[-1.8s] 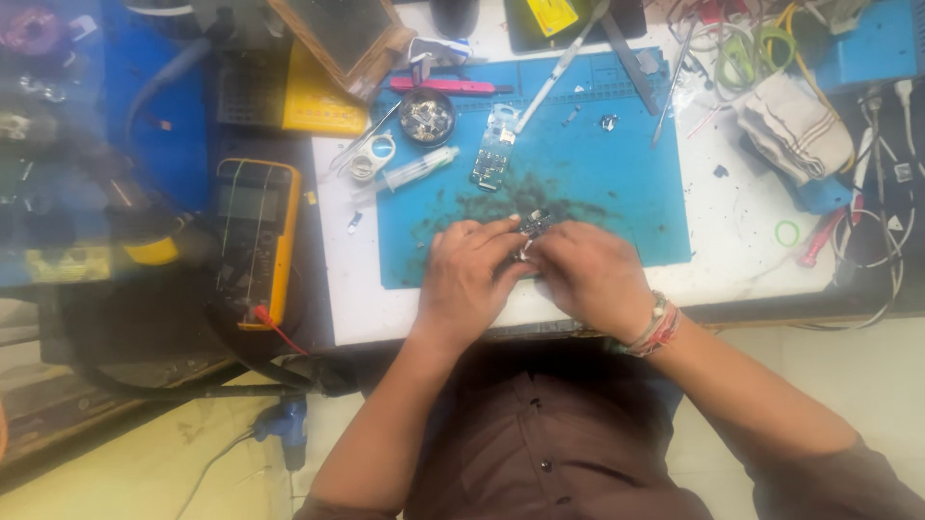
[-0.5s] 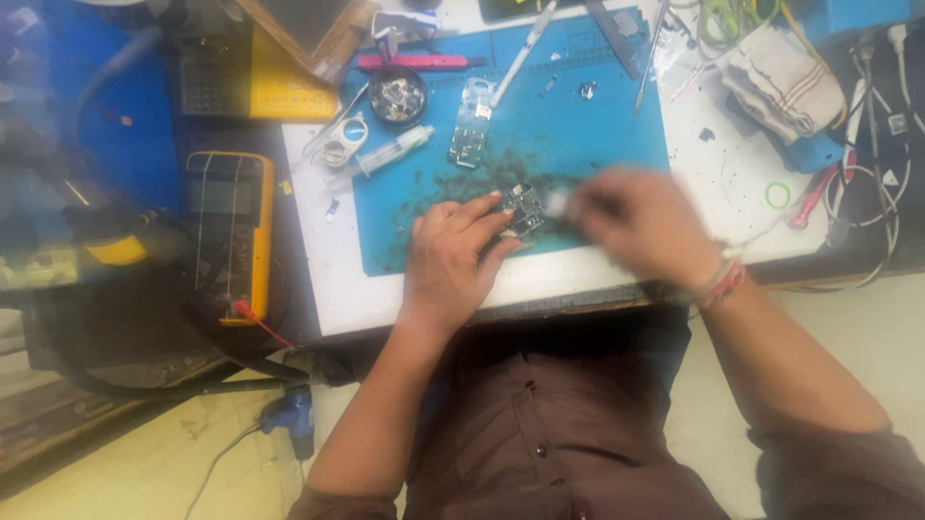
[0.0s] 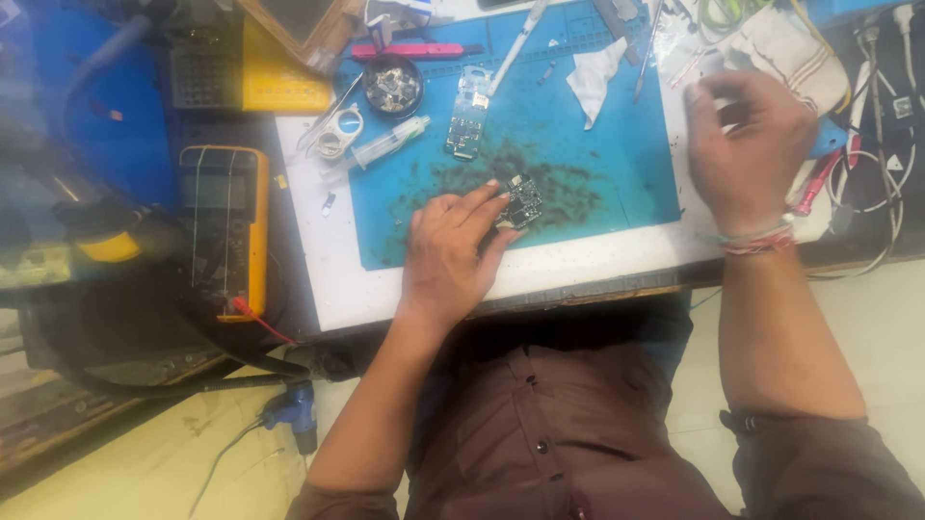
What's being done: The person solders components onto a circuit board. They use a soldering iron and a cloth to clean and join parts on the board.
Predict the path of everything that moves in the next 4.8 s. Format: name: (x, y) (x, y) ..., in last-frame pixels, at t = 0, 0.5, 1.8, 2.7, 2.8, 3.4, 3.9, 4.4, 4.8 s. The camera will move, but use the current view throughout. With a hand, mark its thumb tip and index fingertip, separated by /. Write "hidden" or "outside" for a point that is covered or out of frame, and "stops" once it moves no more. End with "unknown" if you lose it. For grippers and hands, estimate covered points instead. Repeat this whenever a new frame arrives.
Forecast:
right hand: (698, 96)/(704, 96) (784, 6)/(790, 1) (575, 249)/(586, 243) stops

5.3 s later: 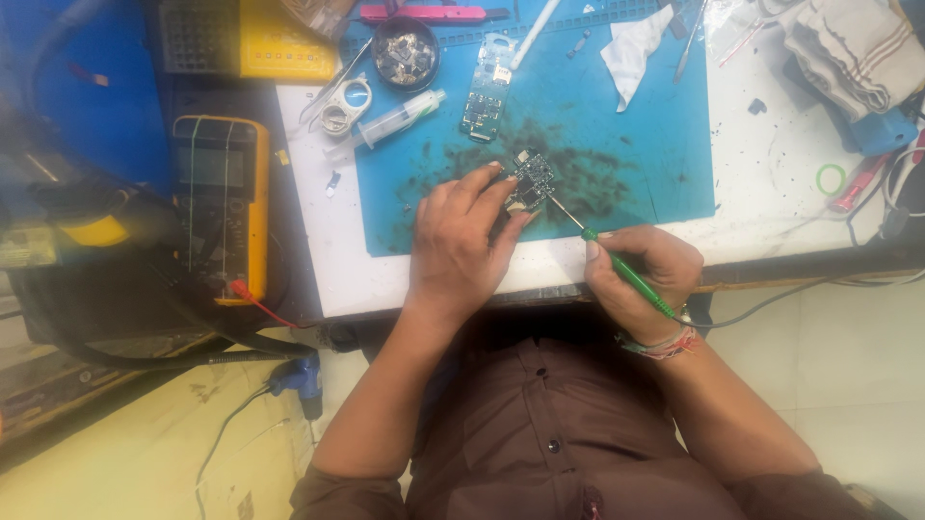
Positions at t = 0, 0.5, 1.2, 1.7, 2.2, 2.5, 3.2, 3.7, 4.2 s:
left hand: (526, 218)/(510, 179) (525, 219)/(509, 178) (527, 218)/(514, 176) (521, 220)/(513, 179) (520, 230)/(518, 182) (502, 227)/(520, 185) (517, 222)/(515, 198) (516, 226)/(512, 201) (529, 246)/(519, 204)

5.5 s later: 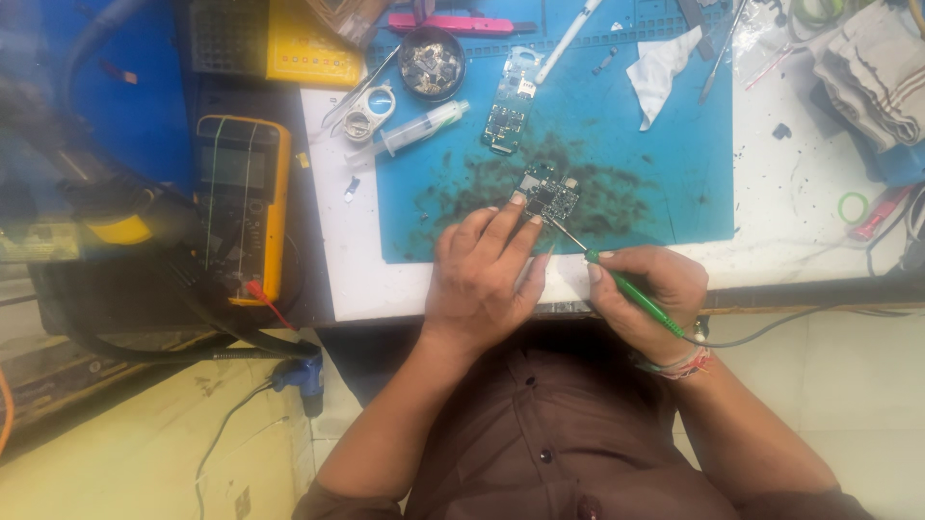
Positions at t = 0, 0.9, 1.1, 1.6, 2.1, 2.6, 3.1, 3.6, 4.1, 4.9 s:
small dark circuit board: (548, 192) (528, 202) (504, 206) (505, 209) (507, 207) (508, 205) (508, 205) (508, 204) (507, 203) (514, 200)
green-handled soldering iron: (616, 280) (637, 273) (613, 270) (602, 274) (599, 279) (597, 278) (599, 276) (599, 277) (597, 276) (617, 274)
left hand: (541, 258)/(535, 218) (529, 231)/(511, 174) (512, 240)/(473, 191) (509, 249)/(491, 202) (509, 249)/(497, 218) (509, 248)/(497, 218) (510, 248)/(498, 217) (510, 250)/(498, 217) (510, 250)/(498, 217) (493, 247)/(512, 208)
right hand: (596, 267)/(609, 257) (618, 261)/(630, 248) (601, 261)/(608, 245) (581, 263)/(595, 252) (578, 266)/(592, 259) (576, 266)/(590, 257) (577, 263)/(590, 256) (578, 266)/(590, 256) (575, 264)/(589, 258) (599, 262)/(611, 250)

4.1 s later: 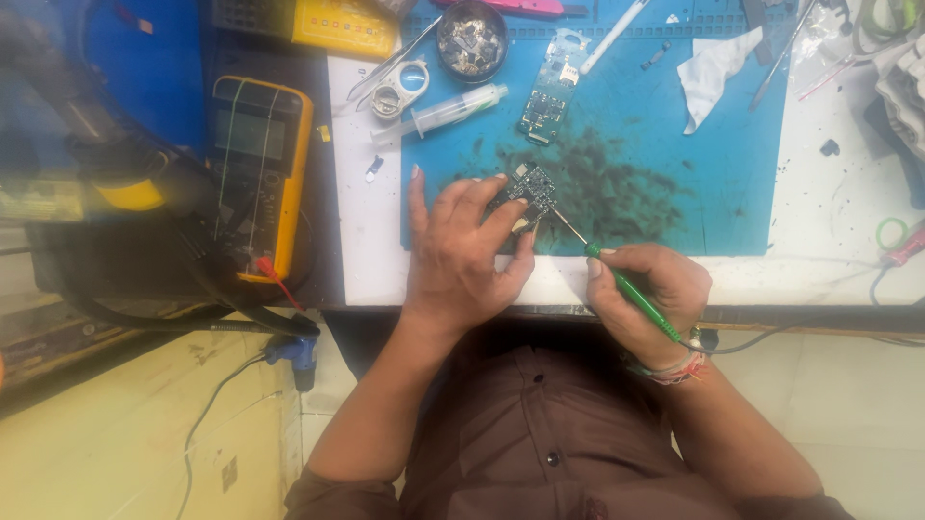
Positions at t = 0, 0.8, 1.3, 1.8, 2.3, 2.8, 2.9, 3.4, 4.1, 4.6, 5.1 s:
green-handled soldering iron: (616, 276) (635, 275) (630, 280) stops
left hand: (528, 241)/(519, 205) (510, 236)/(534, 197) (520, 241)/(527, 213) stops
right hand: (593, 262)/(609, 256) (618, 261)/(632, 250) (609, 268)/(625, 258) stops

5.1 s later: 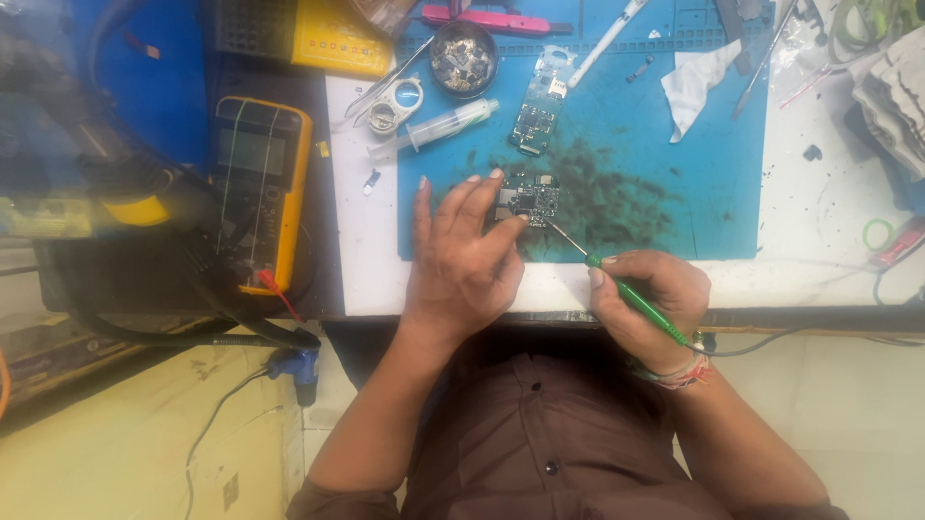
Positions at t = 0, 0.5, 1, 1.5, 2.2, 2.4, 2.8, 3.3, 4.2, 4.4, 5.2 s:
left hand: (511, 247)/(519, 220) (509, 247)/(519, 220) (510, 247)/(518, 220) (520, 247)/(522, 182) (525, 243)/(515, 192) (526, 242)/(515, 196) stops

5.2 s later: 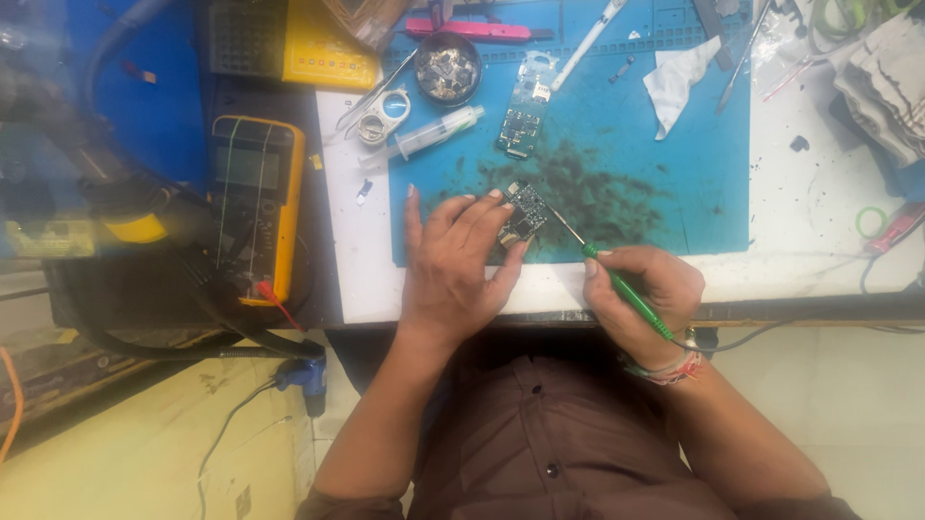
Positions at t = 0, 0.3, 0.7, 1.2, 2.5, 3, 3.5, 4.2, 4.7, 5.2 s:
small dark circuit board: (523, 212) (523, 215) (523, 215) (525, 218) (535, 194) stops
green-handled soldering iron: (611, 276) (609, 279) (608, 276) (609, 280) (629, 283) stops
left hand: (518, 247)/(504, 207) (519, 248)/(505, 209) (518, 250)/(506, 210) (518, 250)/(506, 213) (526, 233)/(528, 198) (529, 239)/(528, 220) stops
right hand: (592, 263)/(607, 256) (591, 264)/(606, 258) (592, 262)/(605, 255) (591, 263)/(603, 256) (611, 271)/(624, 262) stops

